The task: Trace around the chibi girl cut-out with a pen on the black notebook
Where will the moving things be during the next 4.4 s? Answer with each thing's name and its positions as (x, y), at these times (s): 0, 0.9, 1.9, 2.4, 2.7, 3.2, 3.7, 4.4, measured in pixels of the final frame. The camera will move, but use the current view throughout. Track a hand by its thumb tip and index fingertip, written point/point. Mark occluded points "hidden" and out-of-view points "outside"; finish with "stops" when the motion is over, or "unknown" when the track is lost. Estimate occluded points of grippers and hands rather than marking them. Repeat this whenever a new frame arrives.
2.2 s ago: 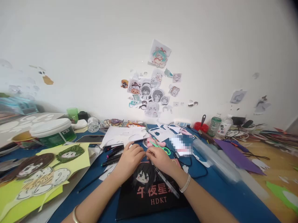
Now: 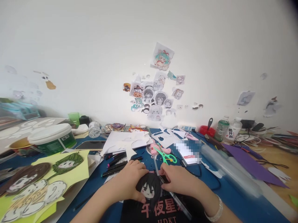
black gel pen with clear barrel: (177, 199) (183, 163) (192, 168) (192, 167) (191, 167) (196, 179) stops
black-haired chibi girl cut-out: (150, 188) (164, 193) (162, 188) (164, 186) (164, 187) (165, 189) stops
left hand: (149, 192)/(148, 176) (160, 207)/(163, 176) unknown
right hand: (166, 186)/(163, 178) (174, 155)/(169, 166) (169, 167)/(174, 180) (170, 165)/(172, 177) (170, 163)/(172, 176) (169, 177)/(177, 184) stops

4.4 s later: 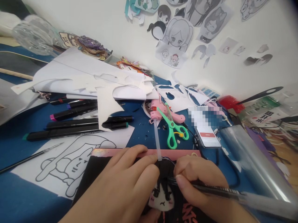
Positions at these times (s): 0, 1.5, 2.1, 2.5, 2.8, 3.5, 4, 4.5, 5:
black gel pen with clear barrel: (233, 195) (233, 190) (233, 192) (234, 192) (235, 189) (235, 192) (235, 192) (235, 189) (234, 188)
left hand: (140, 190)/(152, 186) (151, 192)/(154, 185) (149, 187)/(153, 187) (151, 190)/(154, 187) (150, 189)/(154, 188) (155, 194)/(156, 179) (143, 190)/(152, 187) (142, 192)/(155, 184) (142, 192)/(155, 186)
right hand: (177, 170)/(194, 196) (176, 173)/(199, 196) (178, 175)/(201, 195) (178, 176)/(199, 196) (178, 177)/(201, 195) (177, 178)/(200, 196) (176, 174)/(197, 198) (176, 171)/(194, 192) (177, 168)/(193, 190)

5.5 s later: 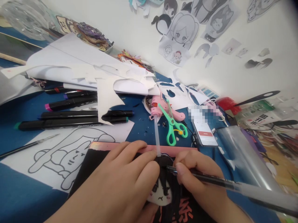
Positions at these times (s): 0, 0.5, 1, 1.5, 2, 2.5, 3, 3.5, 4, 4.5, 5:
black gel pen with clear barrel: (231, 186) (233, 190) (236, 192) (236, 191) (237, 191) (239, 193) (239, 198) (238, 205) (237, 202) (238, 207) (238, 210)
left hand: (141, 186)/(152, 181) (141, 184)/(153, 181) (142, 182)/(151, 180) (149, 180)/(152, 178) (153, 184)/(153, 178) (157, 191)/(152, 178) (157, 196)/(150, 181) (155, 197)/(151, 181) (155, 194)/(154, 177) (155, 197)/(152, 181) (153, 190)/(153, 173)
right hand: (176, 161)/(189, 184) (176, 164)/(189, 187) (183, 160)/(196, 181) (182, 158)/(193, 178) (182, 158)/(194, 181) (181, 164)/(199, 188) (180, 167)/(197, 192) (178, 171)/(193, 194) (179, 171)/(194, 195) (178, 176)/(193, 197) (174, 181)/(192, 201)

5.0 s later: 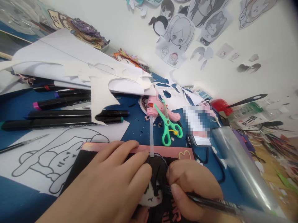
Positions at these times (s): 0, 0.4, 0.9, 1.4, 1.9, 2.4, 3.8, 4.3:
black gel pen with clear barrel: (228, 207) (228, 207) (229, 208) (229, 206) (229, 205) (228, 197) (228, 204) (227, 203)
left hand: (147, 191)/(148, 174) (146, 189)/(147, 173) (148, 198)/(144, 181) (149, 197)/(144, 183) (148, 200)/(146, 182) (146, 201)/(143, 185) (148, 198)/(148, 177) (148, 202)/(146, 179)
right hand: (169, 181)/(185, 201) (171, 184)/(188, 205) (169, 182)/(187, 202) (172, 181)/(190, 201) (172, 178)/(187, 197) (174, 165)/(192, 188) (170, 179)/(186, 200) (167, 177)/(184, 197)

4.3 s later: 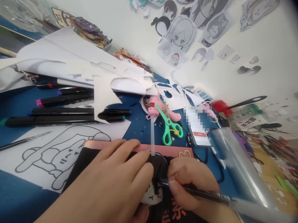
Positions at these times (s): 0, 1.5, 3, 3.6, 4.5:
black gel pen with clear barrel: (227, 201) (241, 184) (233, 194) (234, 192) (233, 196)
left hand: (148, 200)/(146, 178) (147, 194)/(146, 181) (147, 194)/(145, 183) (145, 192)/(145, 181) (147, 196)/(144, 185)
right hand: (168, 176)/(185, 195) (184, 160)/(195, 178) (174, 170)/(193, 189) (175, 173)/(196, 191) (173, 171)/(189, 190)

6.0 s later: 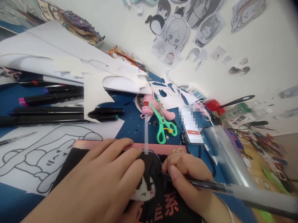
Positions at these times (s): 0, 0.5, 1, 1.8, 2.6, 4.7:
black gel pen with clear barrel: (223, 188) (223, 185) (222, 184) (223, 185) (222, 187) (218, 206)
left hand: (138, 185)/(141, 180) (141, 181)/(139, 182) (142, 188)/(138, 181) (146, 181)/(141, 177) (146, 185)/(140, 179) unknown
right hand: (170, 165)/(187, 185) (168, 162)/(187, 185) (170, 162)/(184, 182) (171, 166)/(184, 184) (170, 168)/(186, 186) (167, 182)/(180, 202)

